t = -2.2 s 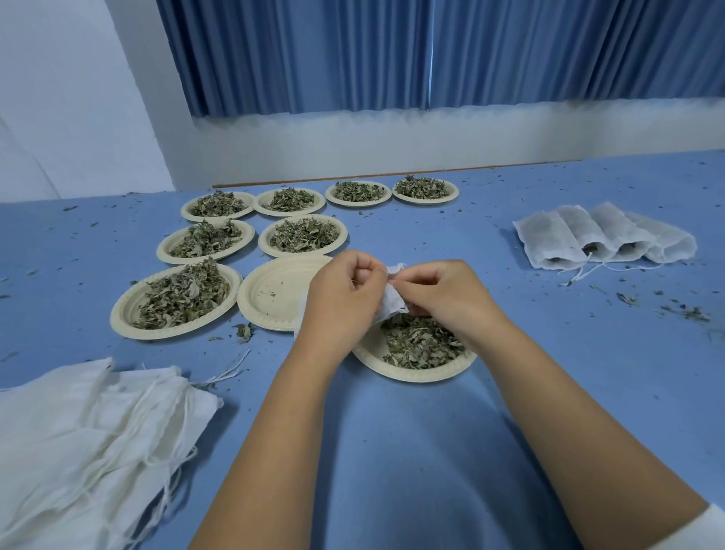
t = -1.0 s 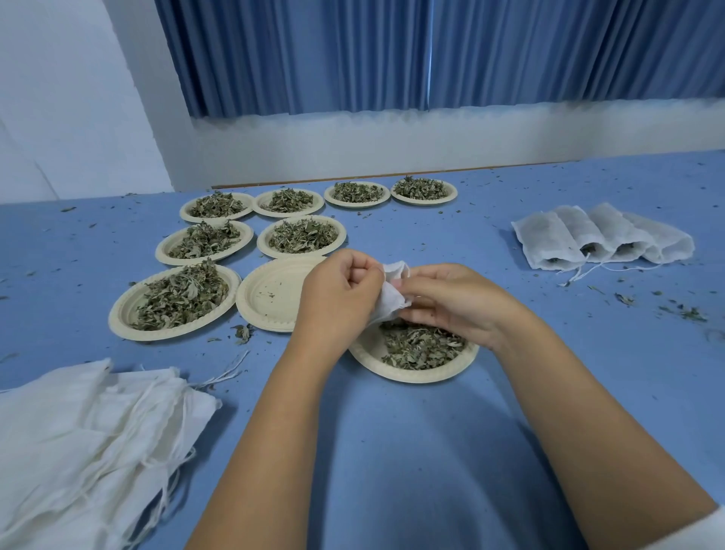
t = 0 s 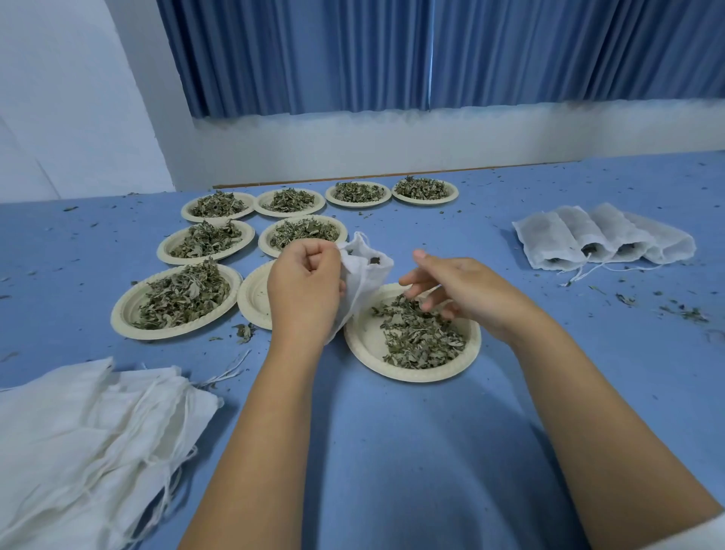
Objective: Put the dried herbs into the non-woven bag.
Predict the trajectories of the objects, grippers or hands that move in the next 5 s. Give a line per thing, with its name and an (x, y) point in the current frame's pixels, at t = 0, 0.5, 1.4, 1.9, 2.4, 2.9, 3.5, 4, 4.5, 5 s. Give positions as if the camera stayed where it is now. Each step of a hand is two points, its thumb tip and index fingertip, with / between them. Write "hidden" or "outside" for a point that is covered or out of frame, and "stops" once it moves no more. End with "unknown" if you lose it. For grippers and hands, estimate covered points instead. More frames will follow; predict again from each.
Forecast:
white non-woven drawstring bag: (359, 278) (365, 281) (360, 279) (373, 284) (392, 291) (396, 294) (304, 315) (304, 314) (387, 315) (383, 296)
clump of dried herbs: hidden (416, 325) (416, 280) (427, 264) (426, 258) (426, 283) (411, 282) (406, 295) (402, 307) (407, 295)
left hand: (326, 247)/(336, 248) (336, 249)/(346, 254) (329, 245)/(339, 248) (346, 257)/(355, 261) (371, 260)/(377, 263) (383, 261)/(388, 269) (388, 271)/(393, 277) (390, 272)/(395, 279) (385, 272)/(391, 279) (369, 268)/(377, 273)
right hand: (412, 253)/(399, 287) (399, 347)/(392, 319) (395, 288)/(398, 272) (412, 261)/(414, 254) (429, 255)/(426, 252) (423, 278)/(419, 278) (394, 288)/(397, 282) (399, 284)/(394, 278) (386, 292)/(387, 293) (393, 278)/(390, 282)

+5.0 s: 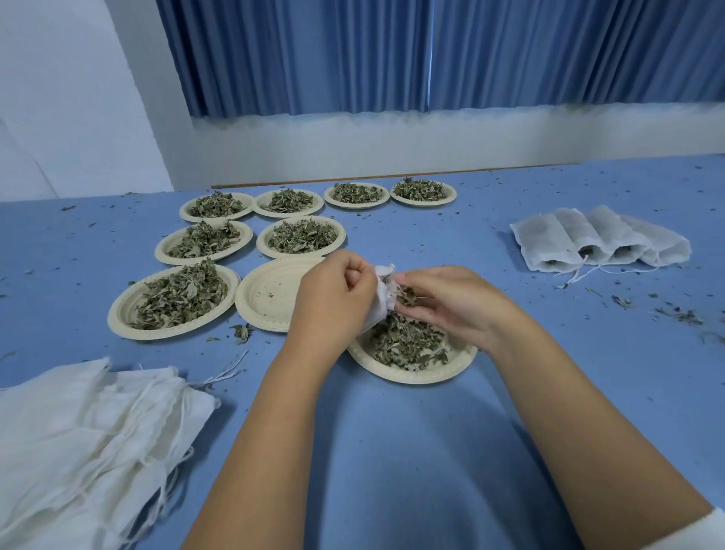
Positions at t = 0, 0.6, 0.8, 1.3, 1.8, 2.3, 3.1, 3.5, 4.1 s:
white non-woven drawstring bag: (381, 297) (374, 288) (360, 284) (353, 278) (380, 290) (383, 300) (372, 298) (372, 292) (366, 292)
left hand: (367, 269)/(374, 274) (350, 262)/(363, 263) (330, 253)/(341, 256) (322, 249)/(332, 252) (365, 261)/(373, 262) (381, 269)/(386, 275) (363, 263)/(375, 265) (356, 261)/(369, 264) (346, 260)/(357, 262)
right hand: (391, 279)/(387, 283) (412, 262)/(422, 254) (412, 279)/(418, 272) (412, 291)/(417, 285) (392, 281)/(386, 276) (397, 286)/(388, 274) (370, 322)/(360, 305) (364, 318)/(359, 310) (409, 289)/(394, 280)

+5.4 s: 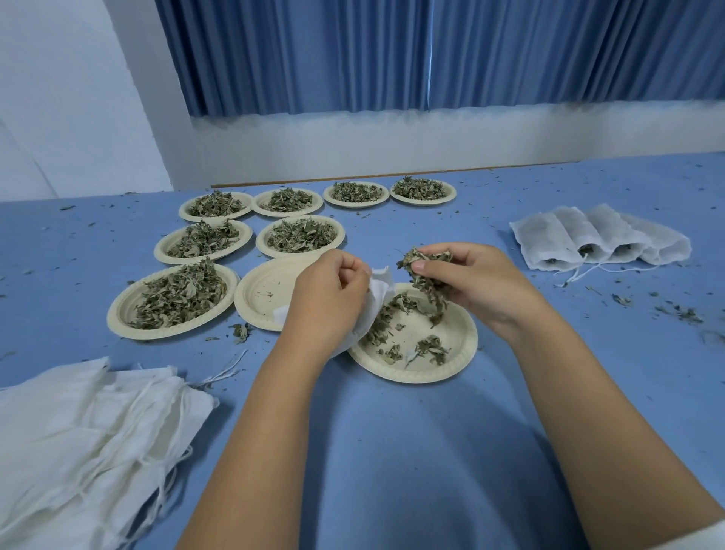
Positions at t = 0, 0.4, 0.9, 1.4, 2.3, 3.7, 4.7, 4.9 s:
white non-woven drawstring bag: (373, 301) (391, 318) (389, 302) (308, 303) (292, 302) (305, 291) (384, 296) (384, 296)
clump of dried herbs: (426, 276) (425, 285) (421, 297) (419, 302) (393, 291) (393, 286) stops
left hand: (362, 265)/(369, 269) (383, 294)/(383, 304) (385, 264)/(383, 278) (403, 292)/(408, 298) (384, 281)/(386, 285) (381, 267)/(382, 273) (367, 254)/(368, 263) (370, 256)/(371, 265)
right hand: (407, 267)/(409, 256) (411, 273)/(409, 262) (406, 289)/(398, 284) (396, 301)/(400, 305) (388, 285)/(388, 278) (384, 277)/(402, 274) (383, 274)/(385, 274) (383, 274)/(383, 271)

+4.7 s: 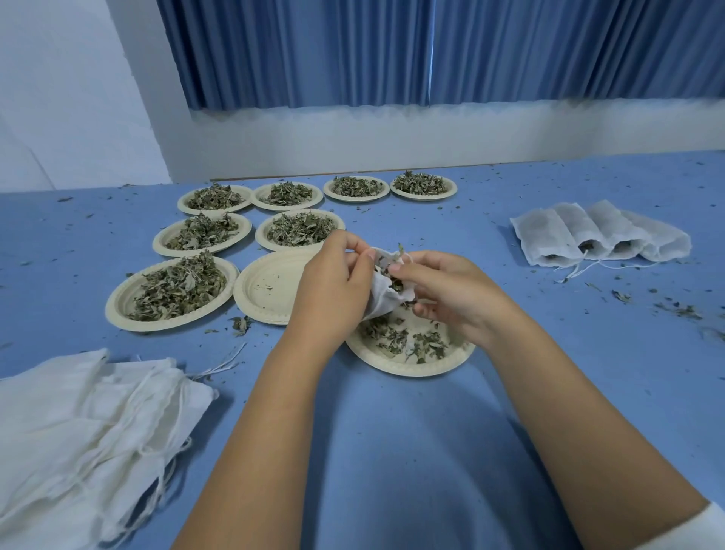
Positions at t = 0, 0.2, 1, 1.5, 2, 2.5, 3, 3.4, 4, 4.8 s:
white non-woven drawstring bag: (384, 289) (385, 290) (393, 277) (386, 285) (381, 281) (387, 276) (379, 253) (373, 263) (369, 267) (367, 273)
left hand: (367, 248)/(369, 256) (371, 250)/(372, 258) (382, 252)/(379, 260) (373, 245)/(371, 251) (363, 242)/(366, 248) (370, 242)/(370, 248) (357, 232)/(358, 238) (350, 239)/(352, 240) (345, 240)/(349, 244) (330, 245)/(334, 246)
right hand: (384, 267)/(386, 268) (384, 268)/(384, 265) (389, 285)/(393, 289) (395, 265)/(397, 257) (396, 268)/(376, 269) (373, 294)/(358, 285) (358, 298)/(360, 283) (367, 286)/(374, 283) (365, 293)/(371, 287) (421, 295)/(399, 287)

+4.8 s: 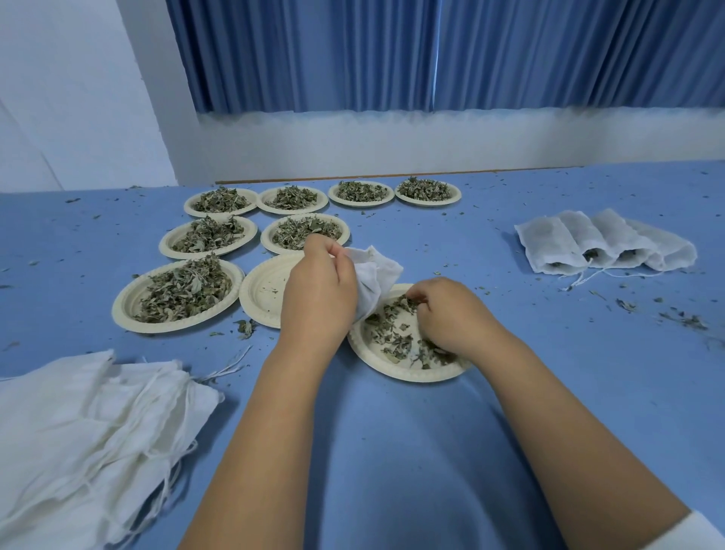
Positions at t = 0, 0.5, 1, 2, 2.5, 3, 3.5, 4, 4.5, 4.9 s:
white non-woven drawstring bag: (373, 279) (375, 280) (374, 280) (370, 282) (369, 282) (359, 280) (391, 300) (402, 302) (403, 314) (314, 301)
clump of dried herbs: hidden hidden (397, 340) (383, 340) (388, 335) (414, 295) (441, 276) (443, 284) (438, 289) (430, 302)
left hand: (337, 251)/(340, 251) (339, 252)/(343, 253) (338, 250)/(342, 254) (333, 247)/(336, 249) (342, 245)/(345, 247) (330, 241)/(341, 241) (381, 265)/(381, 270) (397, 268)/(395, 275) (406, 282)/(407, 288) (393, 267)/(395, 271)
right hand: (426, 301)/(404, 293) (435, 308)/(400, 314) (421, 317)/(400, 326) (375, 360)/(351, 332) (370, 350)/(363, 343) (398, 296)/(398, 291) (420, 267)/(417, 269) (424, 277)/(421, 278) (420, 280)/(417, 280) (405, 299)/(415, 304)

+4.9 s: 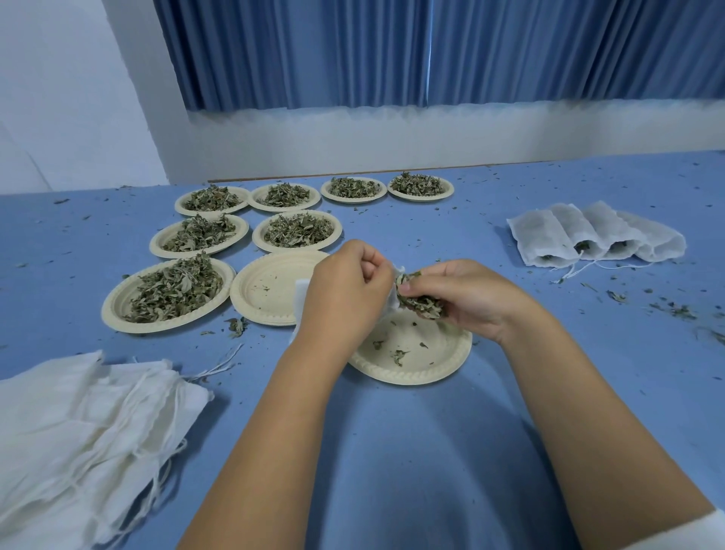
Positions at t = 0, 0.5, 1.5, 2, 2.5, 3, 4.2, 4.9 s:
white non-woven drawstring bag: (304, 298) (308, 299) (295, 296) (293, 288) (295, 287) (368, 283) (370, 274) (368, 271)
clump of dried herbs: (419, 297) (418, 315) (395, 296) (393, 278) (383, 276) (373, 273) (368, 269) (363, 275)
left hand: (382, 262)/(384, 267) (395, 281)/(402, 285) (380, 263)/(382, 265) (379, 261)/(381, 264) (380, 257)/(383, 259) (360, 246)/(368, 247) (355, 243)/(362, 245) (344, 240)/(354, 240)
right hand: (395, 294)/(404, 299) (388, 304)/(386, 305) (384, 282)/(387, 282) (396, 279)/(382, 265) (383, 279)/(384, 284) (368, 282)/(365, 269) (367, 271)/(372, 271) (348, 290)/(353, 269)

